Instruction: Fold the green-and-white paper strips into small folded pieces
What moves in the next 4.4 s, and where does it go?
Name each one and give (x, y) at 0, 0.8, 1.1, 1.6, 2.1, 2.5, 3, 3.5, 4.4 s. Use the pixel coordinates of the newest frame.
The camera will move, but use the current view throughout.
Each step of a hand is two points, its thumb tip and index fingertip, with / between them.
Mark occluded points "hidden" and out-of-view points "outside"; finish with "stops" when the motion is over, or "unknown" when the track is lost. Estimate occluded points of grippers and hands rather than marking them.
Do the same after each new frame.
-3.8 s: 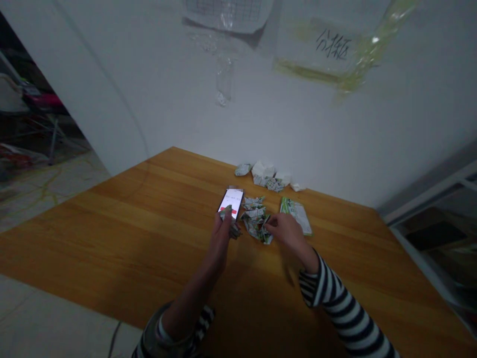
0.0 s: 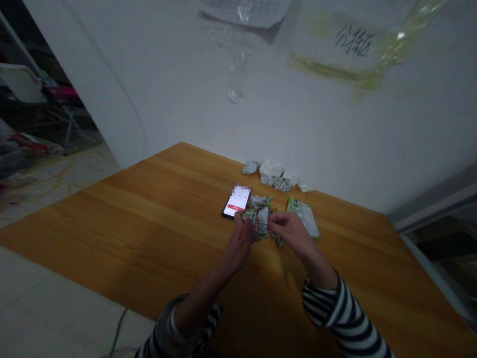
bundle of green-and-white paper strips: (253, 223) (246, 222) (245, 221) (248, 226) (257, 228) (257, 229) (263, 230) (259, 228) (246, 223)
green-and-white paper strip: hidden (278, 232) (278, 232) (275, 224) (271, 225) (271, 227) hidden hidden hidden
left hand: (248, 216)/(253, 214) (255, 216)/(251, 216) (254, 213)/(250, 216) (241, 209)/(250, 220) (256, 216)/(257, 218) (256, 218)/(258, 217) (261, 225)/(260, 220) unknown
right hand: (266, 224)/(269, 231) (273, 219)/(267, 219) (283, 224)/(283, 226) (276, 227)/(275, 229) (269, 234)/(271, 236) (271, 236)/(271, 238) (273, 239)/(274, 246) (262, 240)/(261, 249) (292, 237)/(288, 234)

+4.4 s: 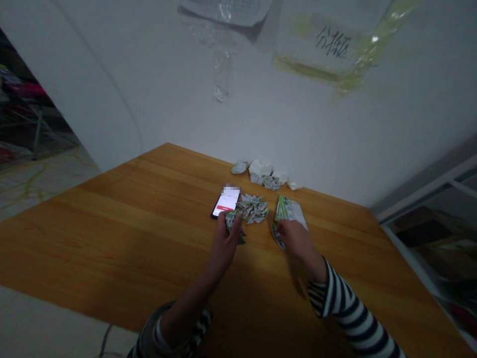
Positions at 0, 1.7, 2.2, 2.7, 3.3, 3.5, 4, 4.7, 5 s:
bundle of green-and-white paper strips: (234, 224) (257, 243) (254, 240) (257, 243) (253, 242) (251, 241) (257, 239) (263, 243) (263, 244)
green-and-white paper strip: (277, 235) hidden hidden hidden hidden hidden (276, 243) stops
right hand: (282, 235)/(278, 232) (265, 244)/(263, 246) (263, 243)/(256, 246) (267, 245)/(260, 240) (259, 247)/(260, 242) (255, 247)/(256, 247) (276, 242)/(278, 252) (273, 244)/(278, 256) (273, 245)/(278, 257)

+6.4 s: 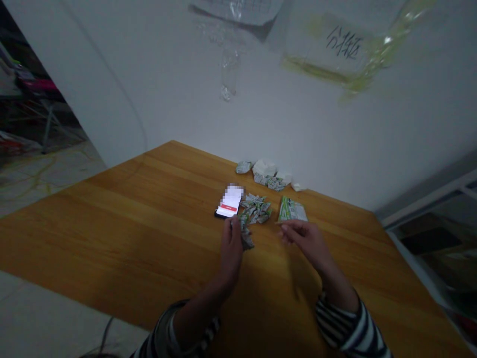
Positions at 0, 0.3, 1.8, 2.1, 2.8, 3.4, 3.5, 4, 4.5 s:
bundle of green-and-white paper strips: (245, 234) (241, 231) (245, 234) (250, 236) (256, 235) (242, 232) (242, 233) (244, 234) (240, 231)
green-and-white paper strip: hidden hidden (270, 209) (262, 234) hidden hidden hidden hidden hidden
green-and-white paper strip: hidden hidden hidden (266, 200) (266, 200) (266, 200) (266, 200) (263, 196) (271, 191)
left hand: (239, 220)/(245, 224) (233, 217)/(239, 223) (237, 218)/(244, 227) (245, 223)/(249, 224) (253, 229)/(253, 227) (233, 218)/(239, 224) (234, 218)/(240, 224) (236, 219)/(242, 225) (231, 217)/(237, 223)
right hand: (280, 229)/(276, 229) (272, 213)/(266, 213) (274, 212)/(271, 217) (260, 239)/(264, 245) (259, 242)/(262, 246) (275, 200)/(273, 200) (271, 201)/(269, 200) (267, 199)/(265, 200) (276, 195)/(272, 196)

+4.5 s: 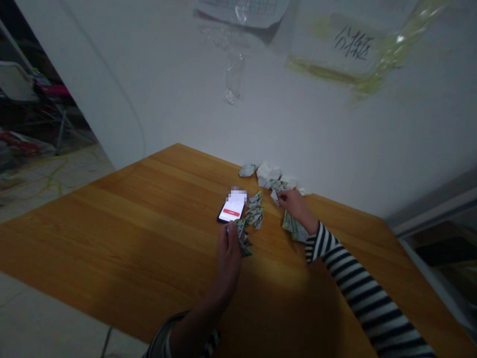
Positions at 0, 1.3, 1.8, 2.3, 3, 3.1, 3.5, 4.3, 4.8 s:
bundle of green-and-white paper strips: (244, 239) (259, 244) (267, 248) (275, 252) stops
green-and-white paper strip: (276, 197) (269, 244) hidden hidden hidden hidden hidden hidden hidden
left hand: (234, 224)/(240, 230) (255, 235)/(254, 232) (261, 243)/(265, 239) (270, 251)/(275, 243) (273, 253)/(275, 245) (272, 253)/(275, 245) (269, 251)/(272, 247) (273, 254)/(272, 248) (273, 255)/(272, 249)
right hand: (281, 200)/(276, 201) (265, 248)/(265, 252) (268, 257)/(267, 259) (277, 261)/(274, 261) stops

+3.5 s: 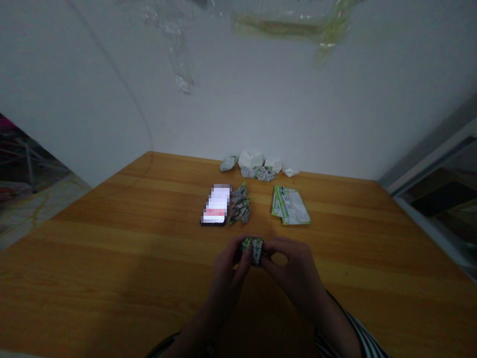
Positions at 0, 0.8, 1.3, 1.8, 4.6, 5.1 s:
bundle of green-and-white paper strips: (253, 250) (253, 251) (253, 251) (252, 252) (261, 172) (265, 173)
right hand: (260, 256)/(255, 258) (261, 258)/(256, 260) (261, 258)/(255, 260) (260, 261)/(257, 264) (265, 168)/(263, 169) (248, 215)/(245, 218)

